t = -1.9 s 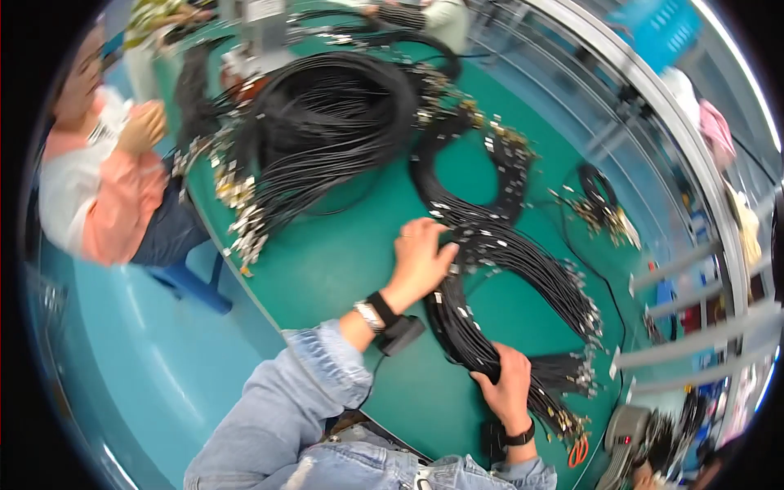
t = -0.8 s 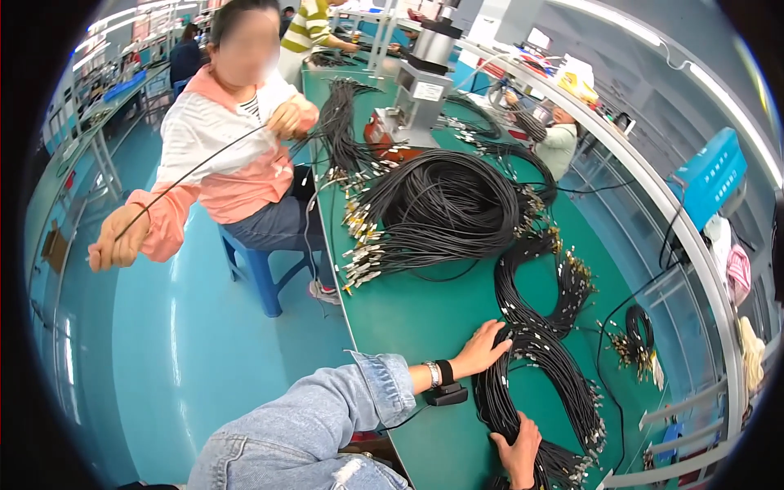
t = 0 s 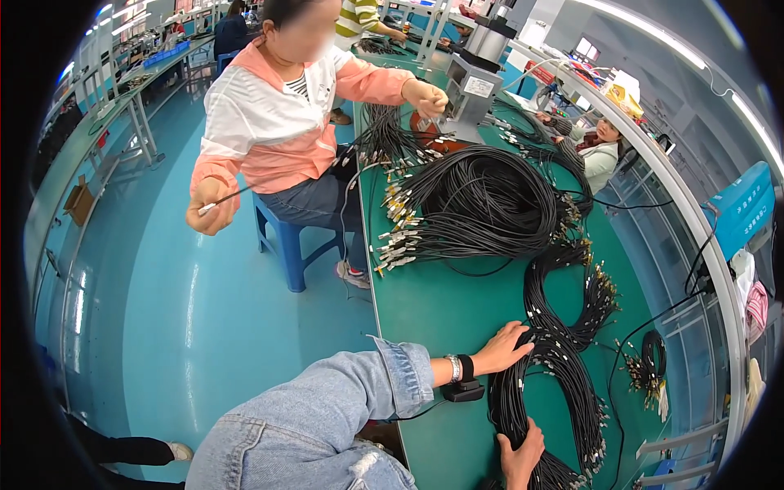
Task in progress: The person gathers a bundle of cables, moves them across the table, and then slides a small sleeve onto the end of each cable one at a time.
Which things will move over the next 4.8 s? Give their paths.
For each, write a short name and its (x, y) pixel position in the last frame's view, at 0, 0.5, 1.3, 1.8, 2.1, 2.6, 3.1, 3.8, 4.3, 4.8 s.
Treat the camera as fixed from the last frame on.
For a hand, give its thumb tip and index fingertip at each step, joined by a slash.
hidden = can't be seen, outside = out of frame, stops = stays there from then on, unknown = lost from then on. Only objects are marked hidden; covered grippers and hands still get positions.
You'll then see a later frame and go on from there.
bundle of black cables: (521, 165) (521, 165) (521, 165) (536, 183) (543, 170) (561, 159) (535, 177) (559, 182) (565, 291) (602, 355)
left hand: (529, 347)/(524, 328) (537, 336)/(536, 312) (489, 164)/(490, 140) (487, 157)/(486, 143) (503, 148)/(501, 137) (529, 140)/(532, 130) (505, 162)/(514, 147) (542, 157)/(543, 149) (615, 328)/(625, 313) (551, 449)/(544, 442)
right hand: (498, 440)/(530, 421) (496, 441)/(527, 423) (488, 445)/(519, 428) (488, 444)/(519, 427) (490, 444)/(521, 426) (498, 446)/(537, 422) (512, 451)/(539, 435) (519, 446)/(546, 428) (649, 320)/(625, 302) (631, 358)/(620, 355)

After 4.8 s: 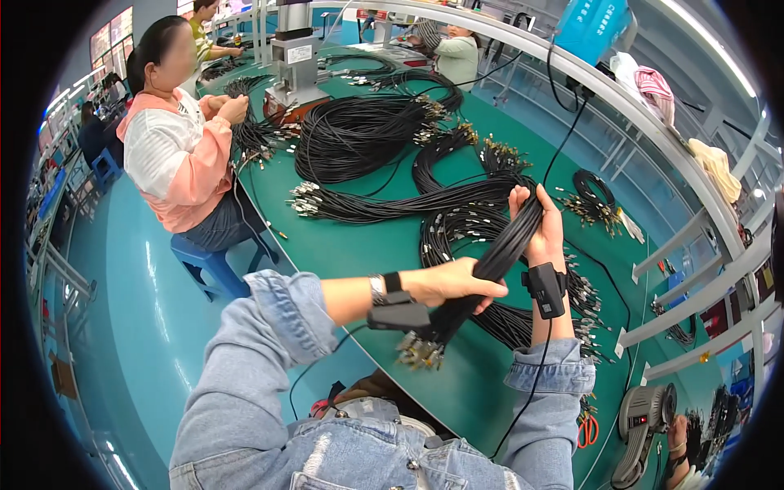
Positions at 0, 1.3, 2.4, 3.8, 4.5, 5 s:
bundle of black cables: (521, 202) (501, 219) (519, 241) stops
single black cable: hidden (529, 384) (506, 372) (508, 374) (522, 366) (519, 356)
small metal sleeve: hidden hidden (489, 390) (498, 389) (500, 397) (511, 395)
left hand: (505, 295)/(498, 294) (559, 343)/(563, 339) (521, 366)/(520, 357) (513, 370)/(508, 373) (517, 368)/(511, 372) (519, 366)/(513, 369)
right hand: (543, 186)/(529, 188) (544, 390)/(552, 363) (496, 412)/(496, 409) (519, 414)/(530, 407) (506, 387)/(491, 390) (505, 387)/(490, 392)

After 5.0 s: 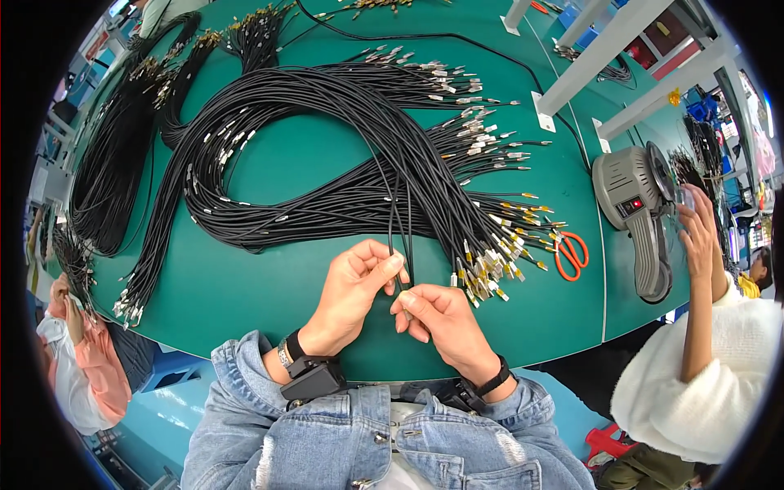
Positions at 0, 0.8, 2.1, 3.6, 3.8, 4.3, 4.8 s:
single black cable: (392, 243) (418, 270) (438, 249) (441, 257) (449, 245) (455, 245) (443, 254)
small metal sleeve: (419, 303) (436, 284) (458, 247) (451, 254) hidden hidden hidden
left hand: (399, 258)/(396, 266) (418, 275)/(437, 269) (450, 255)/(452, 241) (447, 258)/(446, 251) (436, 256)/(433, 247) (442, 256)/(440, 239) (447, 263)/(446, 248)
right hand: (405, 295)/(392, 312) (449, 287)/(440, 284) (473, 242)/(468, 248) (459, 247)/(456, 256) (497, 231)/(497, 248) (501, 231)/(503, 249) (472, 245)/(471, 259)

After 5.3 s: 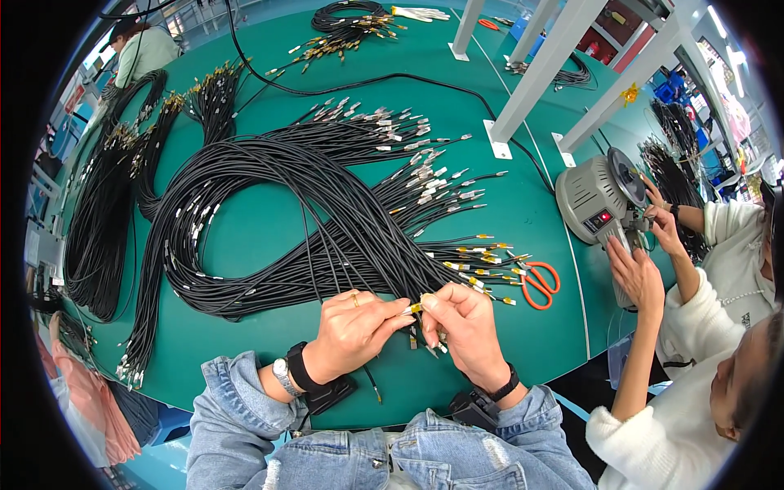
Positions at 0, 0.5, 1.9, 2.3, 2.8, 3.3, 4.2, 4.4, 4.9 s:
single black cable: (398, 312) (399, 315) (389, 320) (387, 325) (385, 321) (378, 348) (360, 347) (342, 362) (310, 375)
small metal sleeve: hidden hidden (405, 317) (404, 320) (403, 315) (399, 349) (383, 348) (360, 370) (323, 386)
left hand: (408, 320)/(403, 307) (406, 321)/(404, 308) (404, 324)/(396, 315) (394, 325)/(392, 319) (394, 324)/(393, 312) (355, 347)/(376, 335) (345, 348)/(353, 338) (332, 366)/(336, 349) (319, 382)/(318, 352)
right hand: (427, 299)/(428, 312) (422, 305)/(421, 317) (417, 307)/(421, 323) (410, 312)/(414, 323) (415, 308)/(416, 322) (390, 359)/(397, 353) (393, 359)/(402, 356) (416, 394)/(382, 360) outside

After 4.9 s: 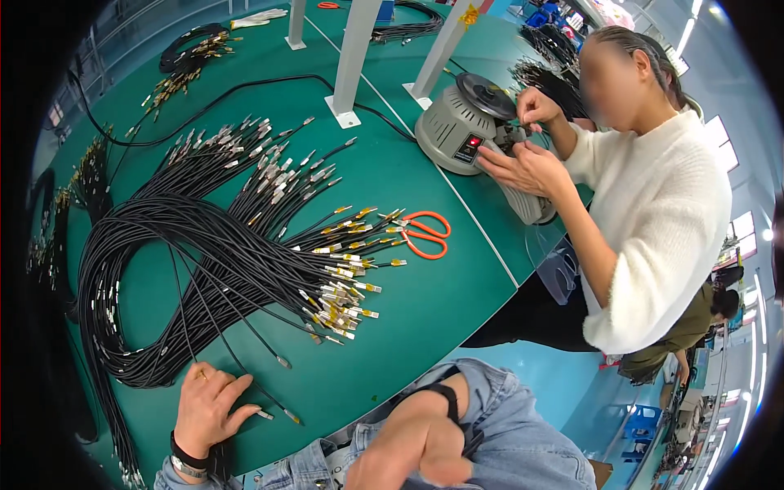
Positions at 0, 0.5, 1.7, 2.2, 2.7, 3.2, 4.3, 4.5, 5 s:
single black cable: (249, 409) (204, 371) (265, 355) (267, 359) (269, 361) (261, 355) (252, 350) stops
small metal sleeve: (265, 415) hidden (281, 364) (282, 368) (283, 371) (274, 367) (265, 360) stops
left hand: (260, 413)/(245, 384) (238, 389)/(230, 378) (266, 362)/(266, 344) (269, 368)/(266, 348) (268, 372)/(267, 350) (261, 364)/(261, 344) (255, 359)/(251, 339) stops
right hand: outside (335, 382)/(324, 378) (313, 354)/(310, 348) (322, 340)/(315, 340) (323, 343)/(315, 341) (311, 338)/(313, 339) (304, 345)/(301, 342) stops

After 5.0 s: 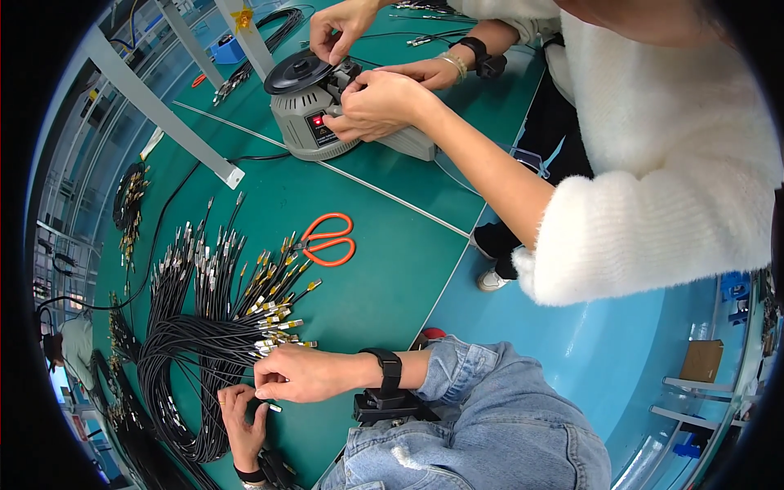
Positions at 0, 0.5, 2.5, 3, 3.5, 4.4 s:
small metal sleeve: (274, 408) (276, 408) hidden (277, 408) (277, 407) (281, 390)

